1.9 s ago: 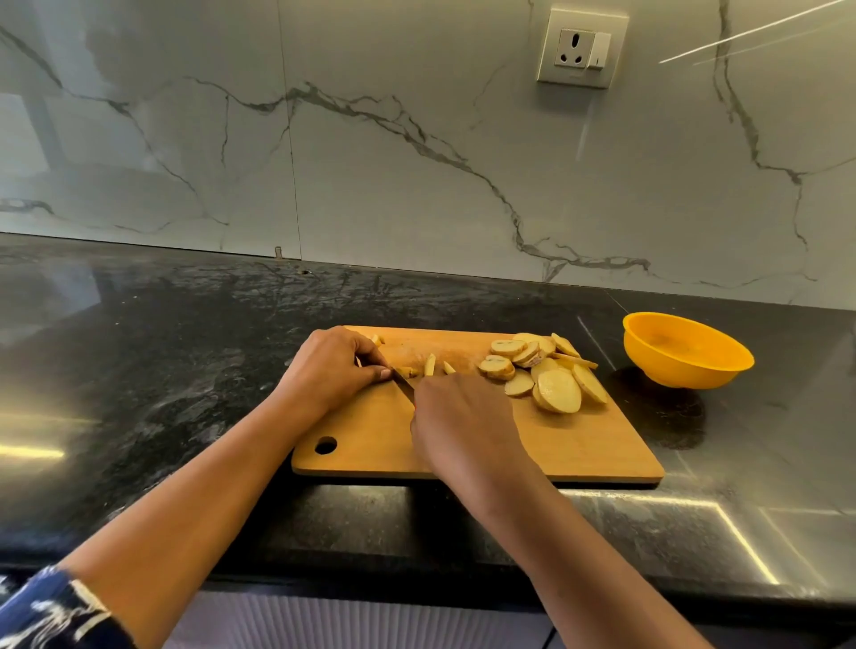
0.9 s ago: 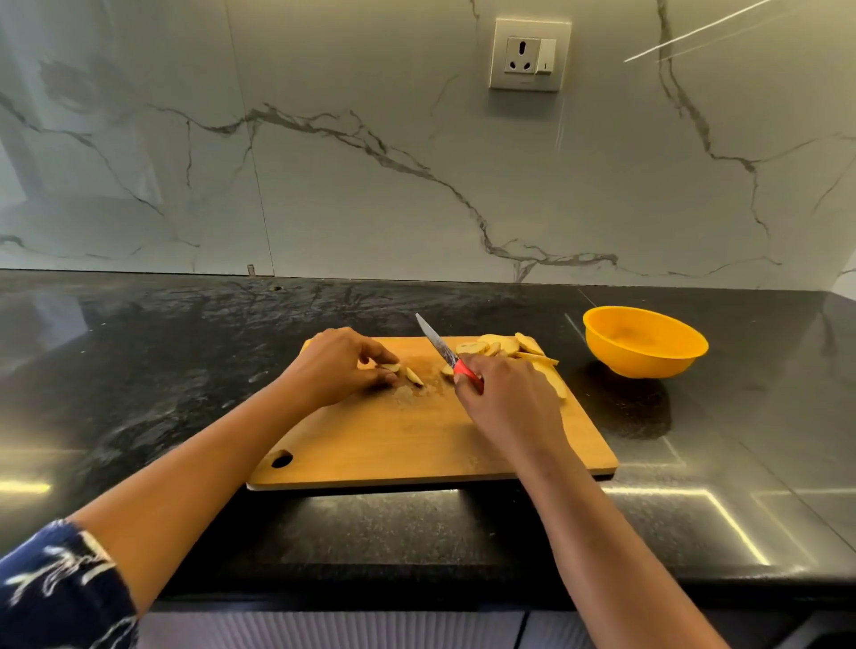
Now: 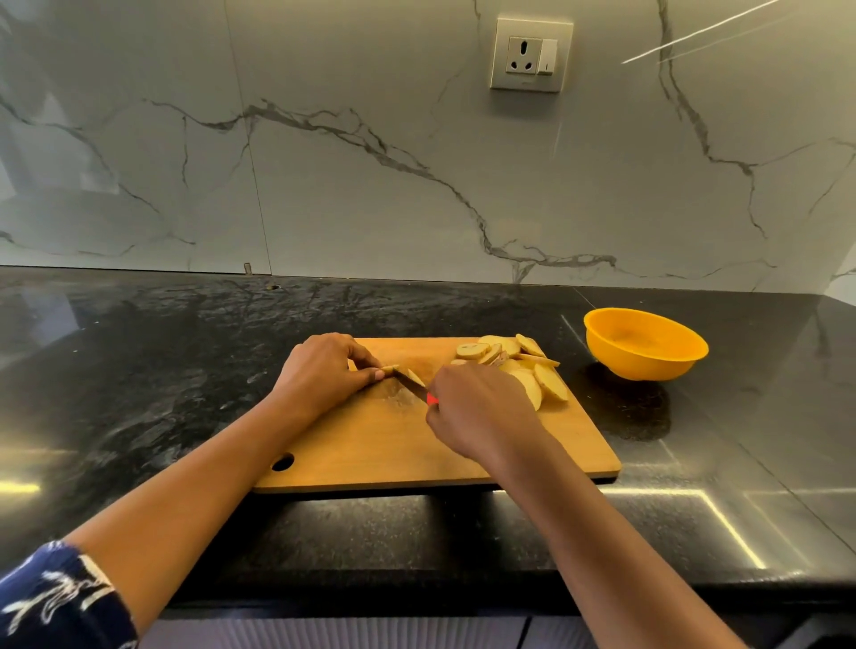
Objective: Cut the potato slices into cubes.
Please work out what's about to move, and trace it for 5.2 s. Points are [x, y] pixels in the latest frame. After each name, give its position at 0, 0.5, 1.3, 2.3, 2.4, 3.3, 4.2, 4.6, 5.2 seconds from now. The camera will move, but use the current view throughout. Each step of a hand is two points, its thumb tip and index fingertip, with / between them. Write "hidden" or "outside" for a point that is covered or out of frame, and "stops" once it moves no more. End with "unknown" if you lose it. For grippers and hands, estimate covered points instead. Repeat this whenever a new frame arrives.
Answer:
red-handled knife: [425, 395] [410, 391] [403, 397] [472, 362] [470, 361] [454, 377] [430, 389] [470, 384] [481, 375]
thin potato strip: [415, 376] [415, 376] [415, 376] [415, 376] [414, 378] [395, 376] [394, 377] hidden hidden
left hand: [386, 368]/[381, 363] [374, 368]/[374, 365] [371, 365]/[368, 365] [411, 381]/[429, 363] [417, 376]/[428, 369] [412, 361]/[406, 357] [405, 360]/[403, 359] [399, 351]/[392, 354] [419, 367]/[433, 344]
right hand: [428, 396]/[427, 393] [408, 392]/[412, 389] [402, 398]/[405, 391] [471, 364]/[474, 321] [471, 364]/[474, 321] [452, 379]/[443, 342] [432, 394]/[426, 380] [466, 386]/[458, 347] [475, 375]/[477, 336]

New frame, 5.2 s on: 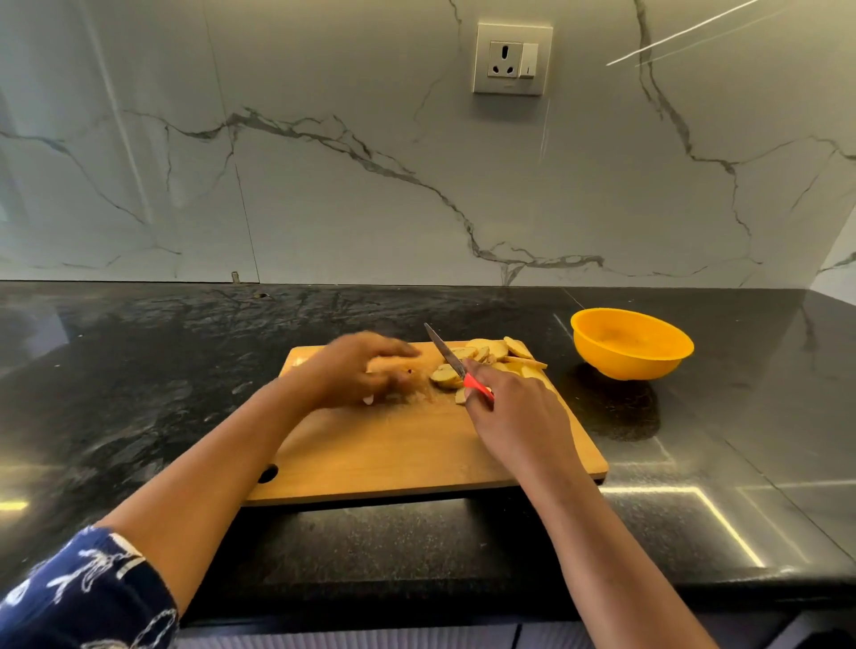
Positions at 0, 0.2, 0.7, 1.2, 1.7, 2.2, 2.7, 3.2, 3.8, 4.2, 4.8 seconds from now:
red-handled knife: [467, 379] [465, 380] [459, 384] [455, 386] [496, 366] [500, 361] [448, 392] [431, 405] [425, 417] [435, 418] [420, 425]
small thick potato slice: [444, 373] [444, 373] [444, 373] [444, 373] [444, 373] [452, 374] [401, 391] stops
left hand: [405, 373]/[419, 349] [394, 375]/[404, 363] [322, 309]/[342, 333] [372, 365]/[375, 354] [360, 332]/[360, 331] [466, 379]/[454, 355] [401, 398]/[408, 350] [399, 395]/[396, 382] [398, 392]/[396, 379] [392, 392]/[392, 380] [391, 392]/[389, 383]
right hand: [461, 379]/[462, 340] [459, 381]/[461, 341] [457, 385]/[457, 345] [451, 388]/[453, 349] [494, 368]/[497, 335] [497, 365]/[503, 331] [446, 397]/[444, 361] [428, 405]/[423, 379] [430, 443]/[424, 424] [427, 417]/[420, 381] [426, 442]/[413, 405]

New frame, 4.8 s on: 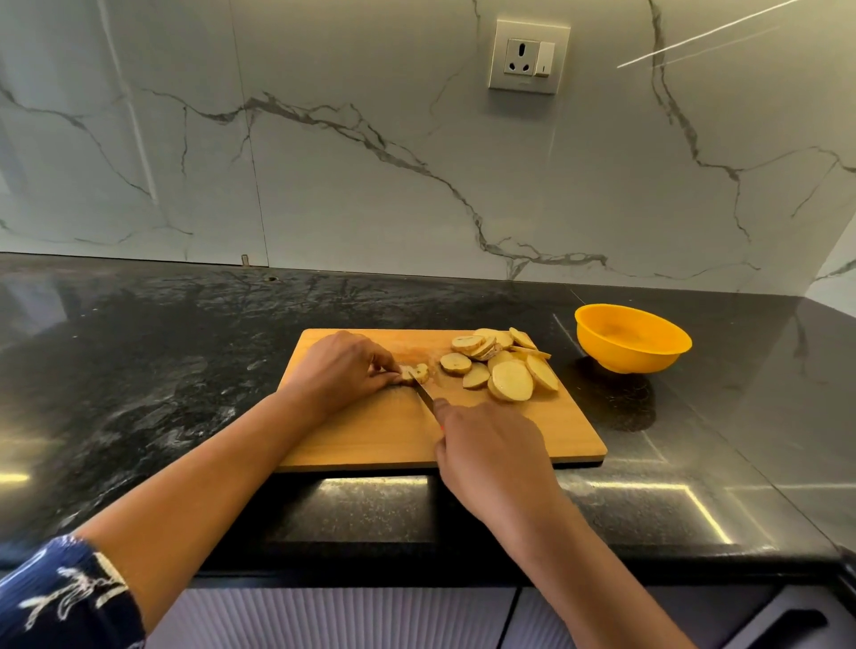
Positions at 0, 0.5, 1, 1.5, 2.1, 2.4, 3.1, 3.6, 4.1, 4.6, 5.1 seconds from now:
red-handled knife: [431, 404] [430, 388] [402, 382] [446, 429] [481, 398] [457, 396] [419, 384] [436, 410] [413, 389] [411, 400] [407, 383]
small thick potato slice: [412, 373] [405, 375] [409, 373] [409, 374] [410, 373] [399, 371] [396, 373] [402, 375] [395, 374] [395, 374] [387, 373]
left hand: [402, 373]/[399, 365] [388, 377]/[396, 371] [390, 376]/[400, 370] [387, 377]/[396, 368] [398, 377]/[433, 368] [404, 376]/[400, 357] [395, 395]/[407, 371] [395, 397]/[403, 381] [383, 403]/[398, 370] [383, 401]/[399, 367] [371, 395]/[379, 359]
right hand: [437, 420]/[424, 385] [428, 382]/[422, 359] [408, 397]/[404, 396] [439, 420]/[427, 382] [475, 393]/[467, 360] [450, 393]/[443, 370] [421, 392]/[414, 364] [437, 415]/[424, 380] [410, 392]/[406, 367] [423, 423]/[409, 370] [402, 383]/[399, 351]

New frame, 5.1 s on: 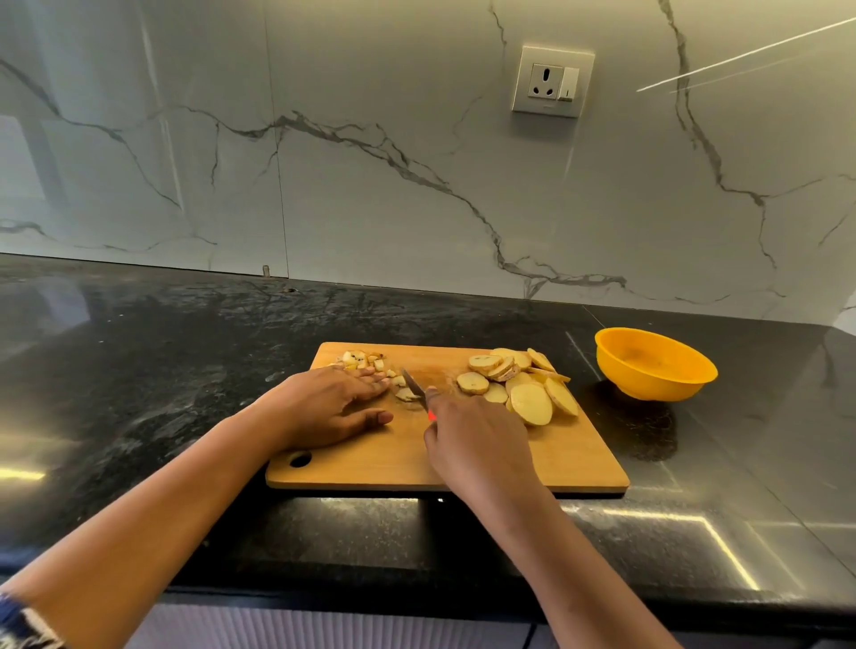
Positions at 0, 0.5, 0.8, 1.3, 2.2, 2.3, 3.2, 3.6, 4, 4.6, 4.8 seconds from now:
red-handled knife: [425, 403] [407, 395] [435, 440] [422, 367] [424, 389] [424, 387] [437, 376] [435, 359] [430, 356] [452, 350] [455, 350]
left hand: [390, 414]/[397, 376] [388, 409]/[400, 375] [388, 408]/[400, 378] [379, 371]/[377, 348] [399, 375]/[400, 371] [397, 375]/[400, 371] [362, 350]/[362, 347] [375, 328]/[377, 331] [393, 340]/[401, 338] [395, 363]/[400, 341] [436, 399]/[443, 390]
right hand: [421, 403]/[418, 370] [413, 412]/[407, 398] [444, 459]/[427, 401] [425, 367]/[417, 355] [429, 389]/[420, 397] [430, 389]/[419, 398] [438, 376]/[432, 380] [439, 357]/[429, 359] [435, 353]/[424, 353] [453, 347]/[446, 346] [457, 347]/[448, 345]

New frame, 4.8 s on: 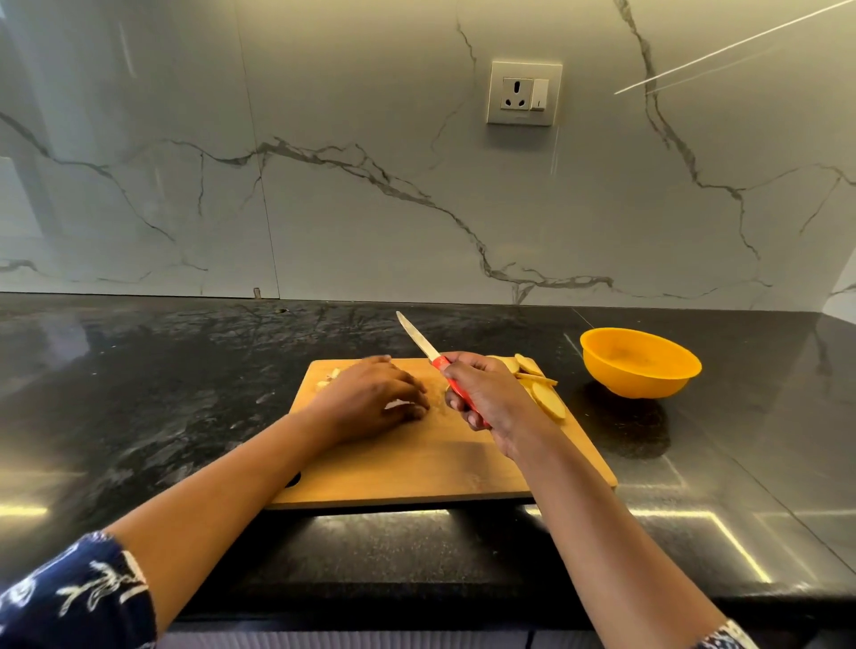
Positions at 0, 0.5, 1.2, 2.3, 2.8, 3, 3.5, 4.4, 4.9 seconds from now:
red-handled knife: [439, 361] [436, 363] [467, 354] [493, 358] [494, 360] [494, 360] [489, 361] [454, 428] [448, 441]
round potato slice: [459, 394] [459, 394] [459, 394] [455, 390] [445, 388] [443, 388] [428, 409] stops
pile of diced potato: [329, 379] [365, 387] [347, 386] stops
left hand: [424, 410]/[431, 401] [360, 360]/[368, 346] [347, 357]/[353, 347] [464, 400]/[459, 364] [432, 390]/[437, 378] [447, 392]/[446, 371] [406, 406]/[459, 399] [419, 425]/[432, 409] [419, 423]/[431, 407]
right hand: [440, 358]/[432, 356] [438, 358]/[432, 358] [469, 353]/[466, 343] [492, 360]/[494, 340] [491, 360]/[492, 342] [492, 361]/[495, 343] [487, 361]/[491, 340] [448, 426]/[443, 390] [462, 463]/[446, 407]

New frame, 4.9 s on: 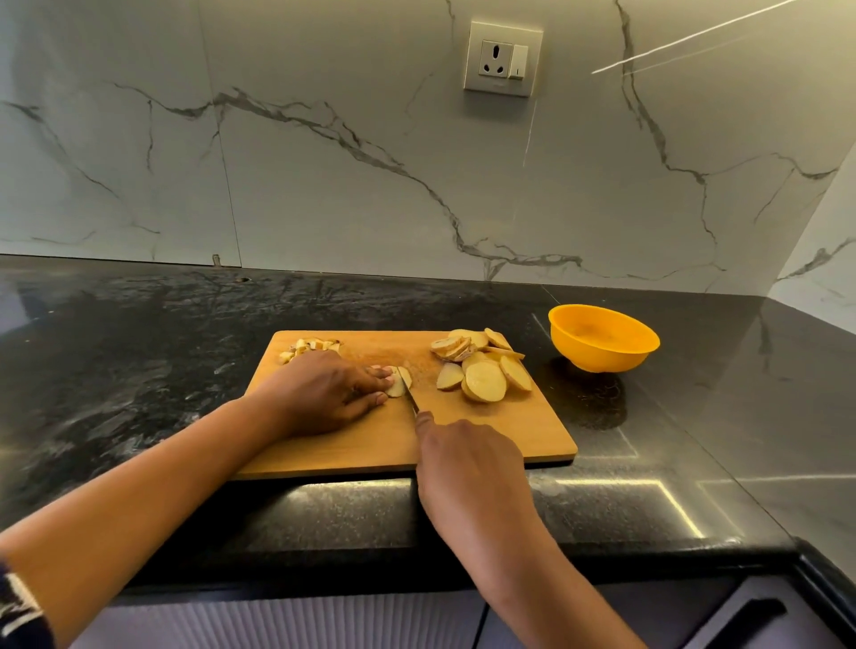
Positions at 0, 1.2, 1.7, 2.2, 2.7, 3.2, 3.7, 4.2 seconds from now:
red-handled knife: [416, 411] [424, 431] [404, 405] [413, 428] [447, 384] [452, 383] stops
left hand: [387, 394]/[399, 378] [379, 391]/[389, 378] [373, 394]/[384, 382] [371, 393]/[384, 382] [403, 369]/[396, 361] [401, 353]/[394, 356] [385, 345]/[403, 346] [385, 385]/[416, 371]
right hand: [429, 433]/[415, 377] [428, 441]/[412, 388] [396, 397]/[394, 357] [419, 440]/[404, 388] [443, 379]/[445, 339] [450, 378]/[454, 337] stops

